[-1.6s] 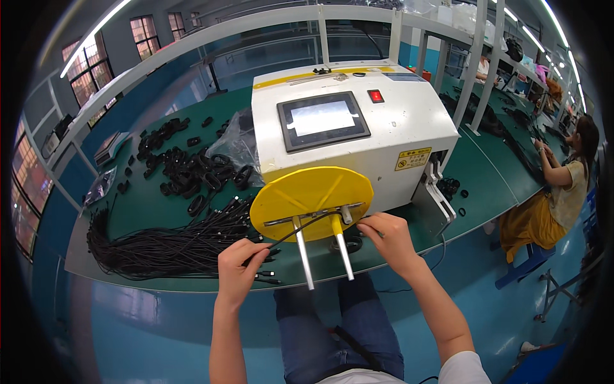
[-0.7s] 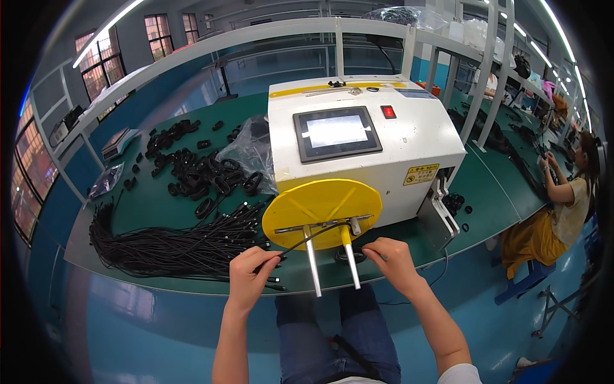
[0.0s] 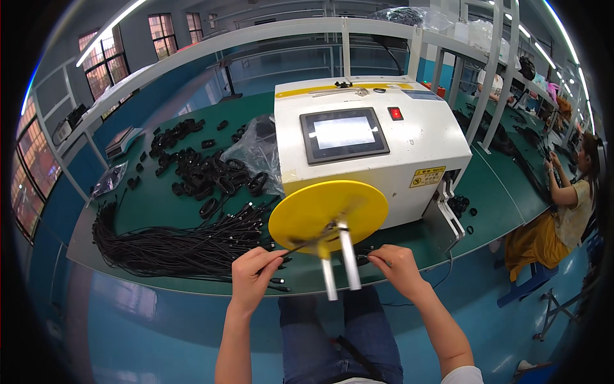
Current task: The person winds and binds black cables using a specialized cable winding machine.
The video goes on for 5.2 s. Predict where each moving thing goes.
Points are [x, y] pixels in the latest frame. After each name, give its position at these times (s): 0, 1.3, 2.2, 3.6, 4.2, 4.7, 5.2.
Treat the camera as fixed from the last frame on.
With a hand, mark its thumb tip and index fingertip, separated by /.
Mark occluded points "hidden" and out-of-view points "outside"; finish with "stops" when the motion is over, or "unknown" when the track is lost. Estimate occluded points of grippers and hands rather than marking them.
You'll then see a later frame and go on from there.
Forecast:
black cable: [296, 249] [335, 250] [333, 254] [346, 253] [343, 248] [342, 256] [346, 269]
left hand: [282, 260]/[284, 252] [316, 280]/[321, 265] [308, 283]/[311, 279] [330, 260]/[330, 230] [332, 266]/[334, 228] [333, 273]/[337, 235] [334, 286]/[342, 254]
right hand: [371, 259]/[372, 255] [374, 268]/[375, 265] [356, 271]/[344, 264] [356, 243]/[354, 232] [340, 248]/[337, 234] [341, 263]/[336, 249] [349, 274]/[344, 265]

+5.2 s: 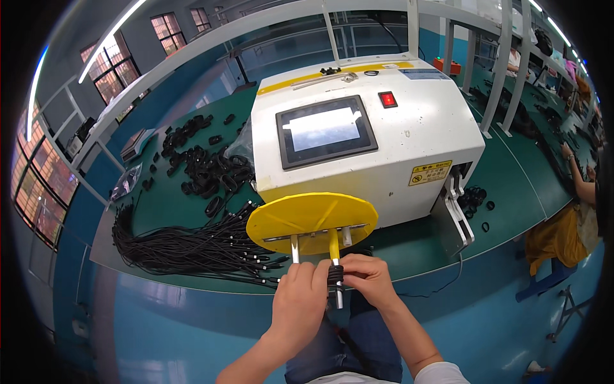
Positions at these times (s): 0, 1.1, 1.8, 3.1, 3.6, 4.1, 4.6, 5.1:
black cable: [334, 276] [326, 314] [330, 322] [333, 319] [331, 321] [324, 318] [326, 319] [326, 312]
left hand: [321, 293]/[327, 263] [343, 323]/[341, 310] [347, 333]/[345, 318] [322, 339]/[324, 332] [328, 328]/[321, 323] [319, 324]/[318, 321] [324, 318]/[333, 320] [316, 310]/[309, 286]
right hand: [339, 280]/[333, 271] [339, 323]/[340, 320] [332, 330]/[325, 332] [342, 299]/[333, 316] [332, 313]/[317, 313] [333, 313]/[324, 321] [317, 327]/[315, 330] [320, 318]/[318, 314]

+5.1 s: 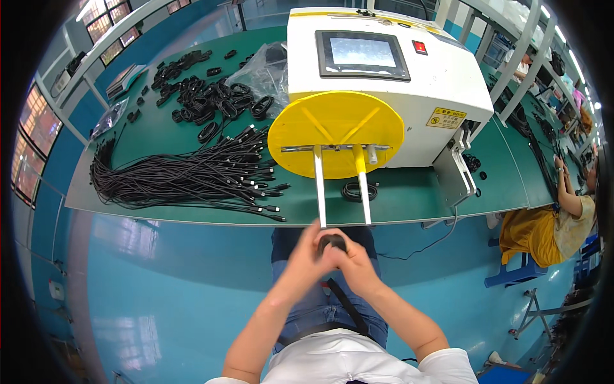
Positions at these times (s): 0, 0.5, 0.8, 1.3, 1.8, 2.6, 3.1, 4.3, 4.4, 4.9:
black cable: [332, 246] [323, 250] [337, 262] [334, 266] [341, 264] [355, 242] [343, 269] [312, 254] [310, 258] [352, 170]
left hand: [322, 241]/[312, 217] [329, 246]/[335, 238] [353, 270]/[354, 260] [355, 270]/[355, 261] [358, 280]/[354, 269] [334, 242]/[342, 240] [172, 276]/[179, 274] [250, 253]/[248, 247] [262, 267]/[260, 259] [334, 172]/[330, 170]
right hand: [326, 251]/[322, 248] [347, 263]/[345, 237] [339, 265]/[331, 240] [339, 264]/[328, 243] [341, 264]/[340, 250] [377, 231]/[364, 221] [463, 215]/[454, 219] [414, 234]/[415, 236] [401, 231]/[405, 233] [384, 190]/[387, 189]

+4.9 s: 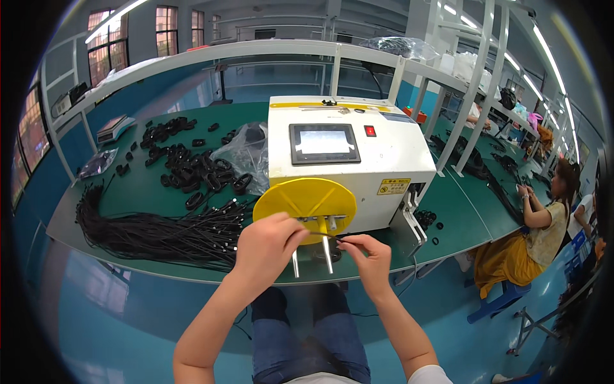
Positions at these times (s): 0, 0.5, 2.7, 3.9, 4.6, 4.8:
black cable: [317, 233] [315, 216] [261, 240] [310, 229] [308, 241] [309, 242]
left hand: [303, 235]/[300, 234] [310, 213]/[304, 213] [251, 245]/[255, 244] [303, 262]/[316, 247] [306, 270]/[307, 259] [308, 269]/[297, 232]
right hand: [344, 248]/[346, 247] [331, 232]/[334, 227] [352, 240]/[351, 238] [359, 250]/[359, 248] [328, 265]/[327, 256] [329, 266]/[328, 259]

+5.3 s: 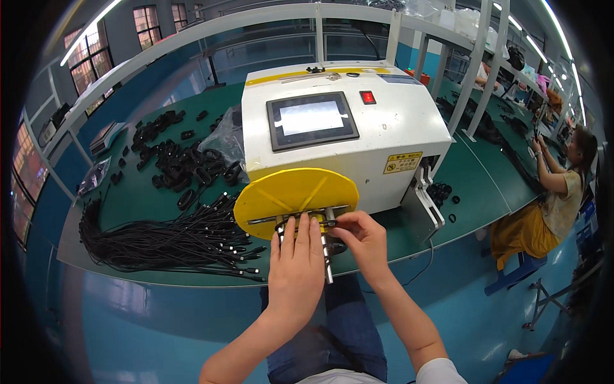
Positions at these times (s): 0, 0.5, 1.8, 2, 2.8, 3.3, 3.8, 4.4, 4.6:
black cable: [324, 235] [304, 230] [303, 246] stops
left hand: [313, 254]/[311, 222] [317, 271]/[326, 243] [277, 291]/[274, 286] [321, 313]/[311, 314] [335, 298]/[336, 300] [260, 265]/[264, 259] [291, 286]/[291, 278] [305, 281]/[305, 264] [269, 282]/[265, 265]
right hand: [337, 228]/[339, 222] [332, 230]/[335, 226] [332, 229]/[332, 224] [331, 229]/[332, 224] [340, 272]/[336, 261] [334, 256]/[333, 248] [335, 270]/[333, 263] [342, 275]/[337, 261] [334, 281]/[336, 270]

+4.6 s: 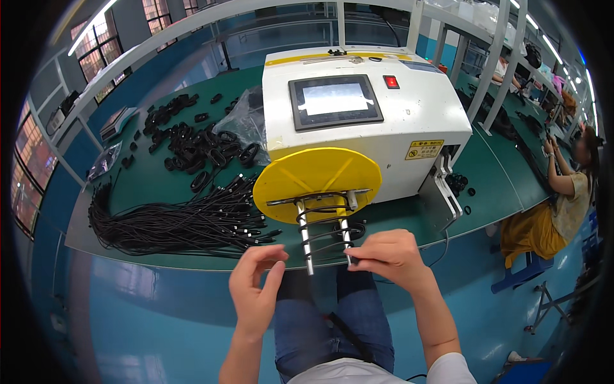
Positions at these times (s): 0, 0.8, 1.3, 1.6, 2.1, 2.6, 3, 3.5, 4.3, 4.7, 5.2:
black cable: [325, 234] [325, 225] [322, 230] [320, 248] [336, 240] [315, 268] [321, 262] [297, 239] [299, 213] [298, 203] [297, 219]
left hand: [287, 267]/[284, 249] [311, 259]/[302, 254] [358, 327]/[353, 320] [298, 327]/[293, 317] [306, 244]/[315, 235] [359, 313]/[355, 308] [304, 277]/[303, 266] [295, 208]/[291, 207] [288, 212]/[284, 213] [290, 205]/[286, 206] [288, 220]/[283, 222]
right hand: [354, 267]/[357, 256] [347, 263]/[344, 259] [360, 238]/[345, 231] [295, 284]/[284, 277] [421, 282]/[405, 304] [373, 248]/[357, 250] [335, 252]/[323, 255] [299, 240]/[290, 243] [344, 218]/[338, 216] stops

